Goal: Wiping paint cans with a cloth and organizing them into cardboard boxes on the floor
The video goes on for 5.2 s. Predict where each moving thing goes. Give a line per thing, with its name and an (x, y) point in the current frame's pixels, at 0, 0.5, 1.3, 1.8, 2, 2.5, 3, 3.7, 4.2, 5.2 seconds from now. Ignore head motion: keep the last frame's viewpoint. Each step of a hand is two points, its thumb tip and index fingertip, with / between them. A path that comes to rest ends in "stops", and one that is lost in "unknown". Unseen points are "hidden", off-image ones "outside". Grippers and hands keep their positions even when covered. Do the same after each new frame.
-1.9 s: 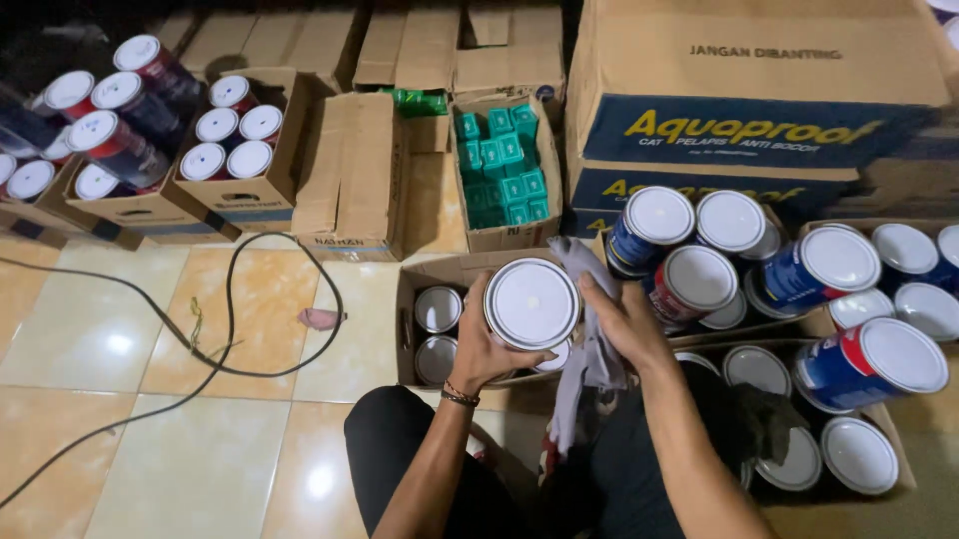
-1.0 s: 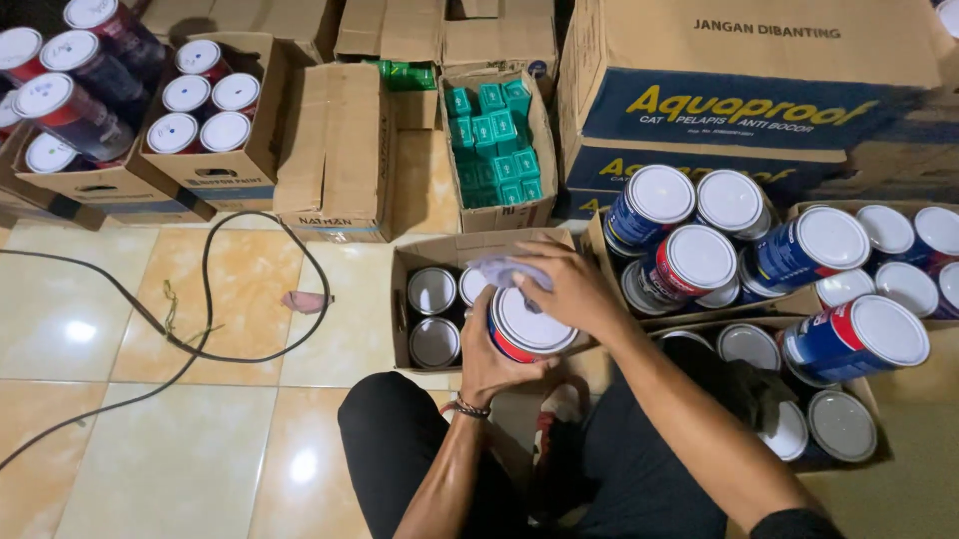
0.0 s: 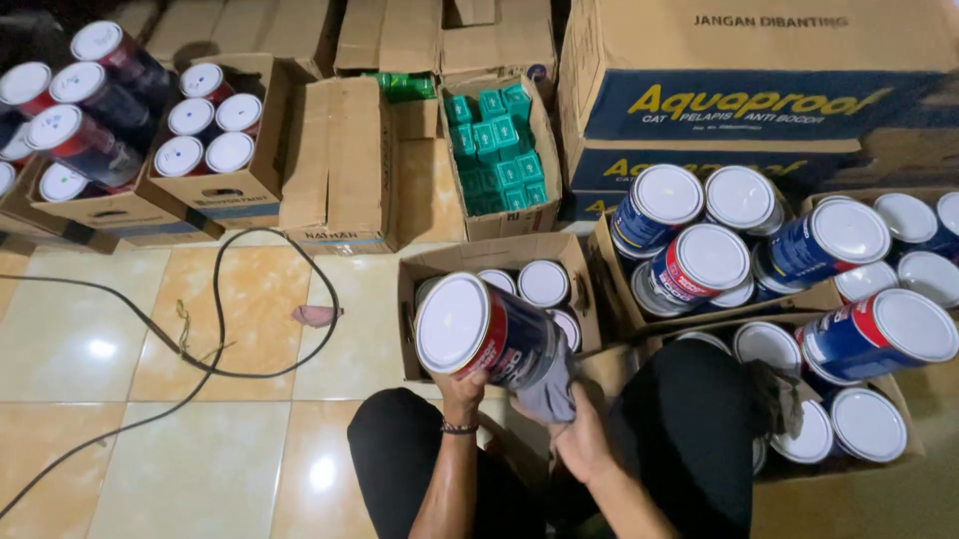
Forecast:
grey-lilac cloth: (547, 386) (524, 336) (869, 265) (790, 290) (783, 287) (729, 264) (518, 289) (475, 288) (487, 263) (512, 322)
blue and red paint can with white lid: (482, 329) (524, 354) (795, 272) (763, 319) (764, 320) (789, 328) stops
blue and red paint can with white lid: (496, 283) (496, 283) (496, 283) (496, 283) (496, 283) (496, 283) (496, 283) (481, 299) (487, 280) (526, 349)
left hand: (484, 377)/(443, 320) (569, 388)/(528, 310) (522, 333)/(510, 305) (504, 322)/(499, 304) (503, 318)/(497, 303) (482, 296)/(474, 284) (459, 287)/(449, 283) (473, 304)/(467, 306) (498, 315)/(465, 263) (567, 388)/(513, 306)
right hand: (576, 383)/(547, 368) (519, 390)/(514, 320) (803, 311)/(872, 224) (772, 328)/(797, 264) (765, 315)/(789, 272) (732, 253)/(733, 228) (512, 269)/(516, 272) (503, 317)/(494, 273) (480, 308)/(503, 250) (523, 338)/(505, 316)

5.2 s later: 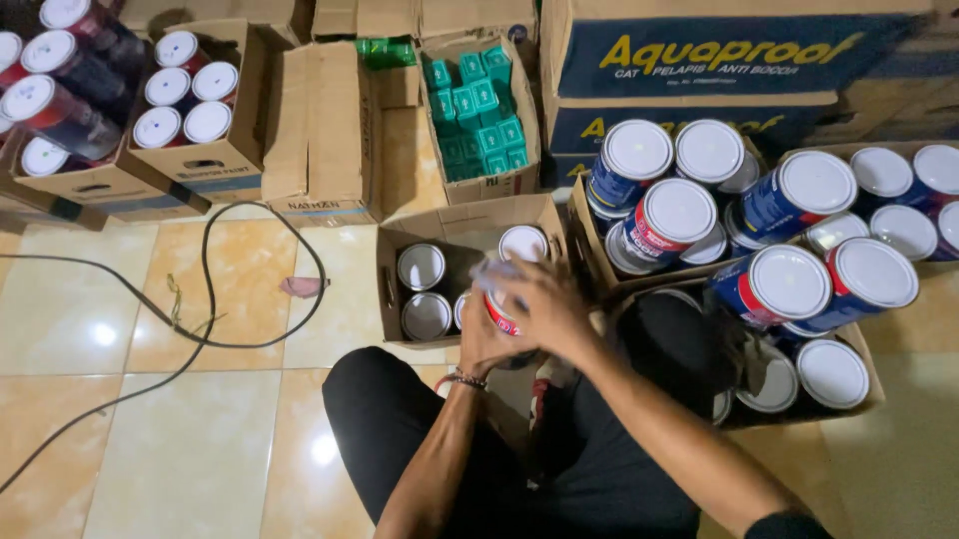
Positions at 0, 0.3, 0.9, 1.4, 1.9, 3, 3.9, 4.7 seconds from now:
grey-lilac cloth: (494, 277) (509, 259) (540, 292) (529, 377) (525, 378) outside (923, 388) (472, 303)
blue and red paint can with white lid: (509, 304) (524, 304) (502, 308) (498, 303) (506, 304) outside (867, 361) (867, 361)
left hand: (548, 340)/(498, 264) (547, 338)/(501, 265) (527, 343)/(481, 268) (498, 327)/(449, 261) (514, 344)/(467, 260) outside/(932, 349) (761, 325)/(767, 301) (466, 308)/(464, 301)
right hand: (505, 292)/(488, 272) (512, 278)/(501, 263) (535, 315)/(517, 291) (550, 346)/(533, 341) (553, 347)/(520, 343) outside (926, 358)/outside (494, 308)/(475, 280)

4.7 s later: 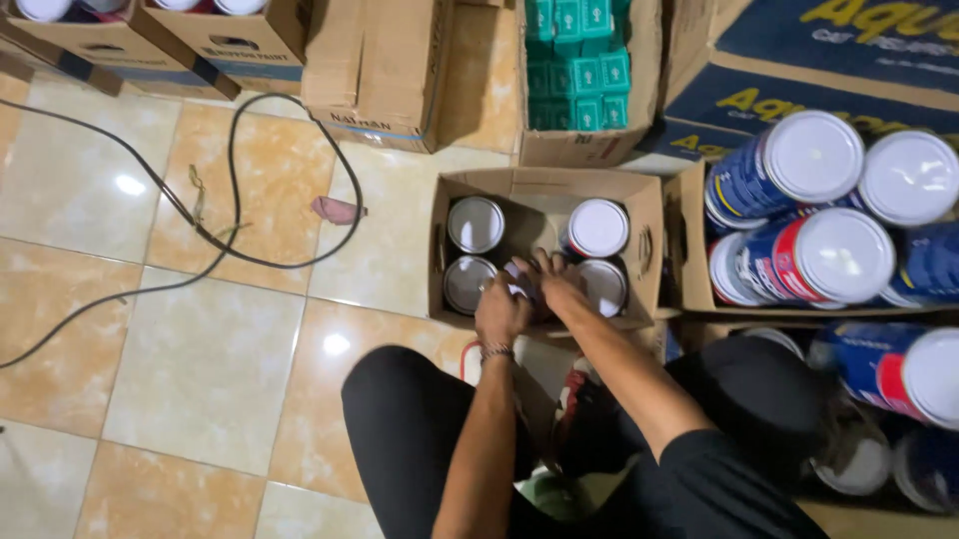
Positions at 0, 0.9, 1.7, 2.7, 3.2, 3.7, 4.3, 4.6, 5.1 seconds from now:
grey-lilac cloth: (520, 280) (522, 268) (689, 284) (632, 270) (640, 329) (613, 373) (813, 402) outside (933, 184)
blue and red paint can with white lid: (524, 292) (525, 285) (601, 340) (590, 325) (577, 264) (576, 282) (779, 318) outside (903, 97)
left hand: (517, 294)/(515, 284) (524, 299)/(517, 284) (628, 408)/(568, 282) (615, 393)/(556, 280) (560, 285)/(533, 255) (592, 321)/(530, 267) (804, 407)/(751, 273) outside (914, 99)/(856, 45)
right hand: (544, 291)/(528, 253) (535, 283)/(529, 245) (639, 290)/(651, 263) (632, 274)/(610, 287) (675, 326)/(669, 298) (676, 322)/(647, 308) (860, 342)/(806, 330) outside outside/(933, 128)

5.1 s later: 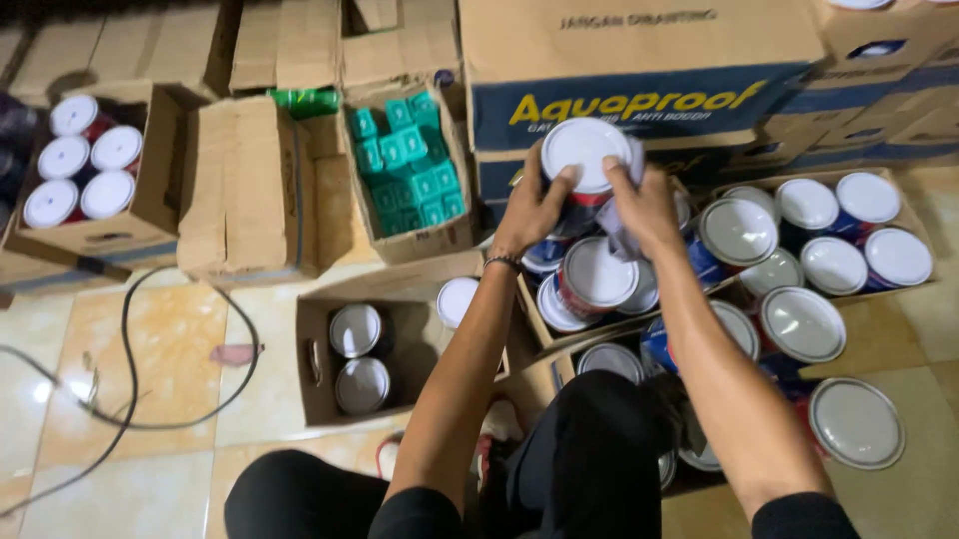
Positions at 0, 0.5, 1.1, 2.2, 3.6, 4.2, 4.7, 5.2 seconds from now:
grey-lilac cloth: (622, 210) (661, 210) (457, 349) (412, 354) (689, 451) outside outside outside
blue and red paint can with white lid: (584, 162) (586, 162) (570, 181) stops
blue and red paint can with white lid: hidden hidden (471, 367) (424, 334) (575, 386) (786, 509) outside outside
left hand: (572, 165)/(543, 138) (568, 166)/(529, 151) (433, 392)/(427, 385) (472, 401)/(400, 308) (616, 467)/(543, 332) (796, 527)/(768, 453) outside/(728, 526) outside
right hand: (605, 162)/(611, 176) (649, 158)/(643, 181) (446, 359)/(469, 334) (382, 399)/(414, 325) (707, 408)/(666, 393) (817, 512)/outside outside outside

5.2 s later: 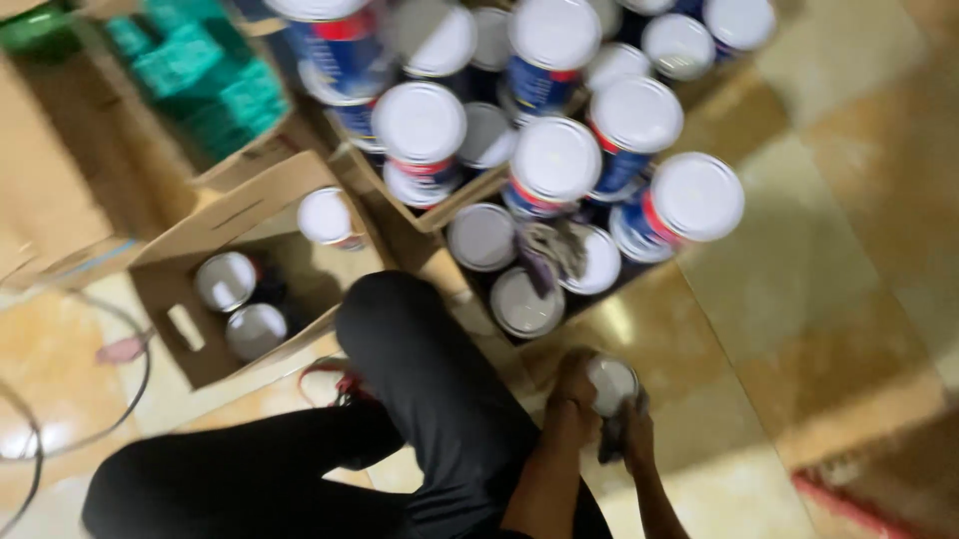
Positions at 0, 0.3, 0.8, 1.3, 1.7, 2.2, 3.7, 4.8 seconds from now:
grey-lilac cloth: (614, 434) (622, 428) (402, 308) (330, 241) (328, 222) (316, 261) (275, 367) (444, 176)
blue and red paint can with white lid: (608, 386) (601, 379) (576, 367) stops
blue and red paint can with white lid: (330, 219) (330, 219) (330, 219) (322, 225) (337, 229) (314, 269) (169, 303) (373, 107)
left hand: (600, 369)/(603, 356) (608, 375)/(583, 366) (316, 267)/(316, 234) (274, 263)/(277, 243) (316, 274)/(311, 262) (321, 303)/(271, 250) (170, 358)/(116, 312) (357, 153)/(283, 64)
right hand: (628, 397)/(628, 386) (639, 385)/(643, 375) (381, 294)/(377, 257) (306, 236)/(325, 234) (320, 252)/(338, 206) (282, 290)/(318, 248) (289, 324)/(272, 312) (410, 64)/(443, 76)

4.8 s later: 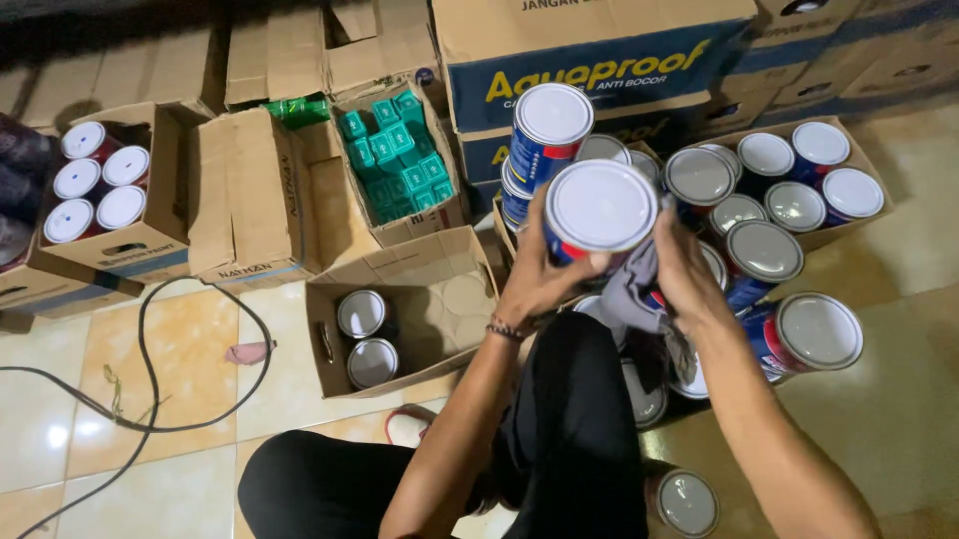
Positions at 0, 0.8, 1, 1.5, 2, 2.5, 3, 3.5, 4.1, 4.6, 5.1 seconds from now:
grey-lilac cloth: (637, 284) (635, 248) (640, 243) (679, 289) (394, 334) (389, 336) (384, 339) (379, 341) (461, 324) (370, 339) (390, 341)
blue and red paint can with white lid: (598, 217) (597, 199) (600, 198) (569, 233) stops
blue and red paint can with white lid: (373, 362) (373, 362) (373, 362) (373, 362) (365, 368) (393, 388) (382, 380) (385, 362) (391, 320) (417, 357) (410, 376)
left hand: (609, 253)/(557, 174) (593, 193)/(556, 184) (592, 193)/(550, 186) (510, 234)/(483, 220) (337, 326)/(349, 333) (354, 351)/(365, 370) (353, 340)/(354, 365) (354, 352)/(350, 341) (423, 359)/(348, 278) (445, 392)/(384, 303) (424, 417)/(365, 312)
right hand: (654, 196)/(652, 207) (643, 167)/(642, 184) (652, 178)/(651, 194) (705, 245)/(674, 213) (379, 319)/(391, 322) (406, 382)/(409, 373) (390, 366)/(389, 358) (405, 378)/(379, 328) (398, 329)/(425, 287) (356, 366)/(359, 331) (360, 347)/(353, 338)

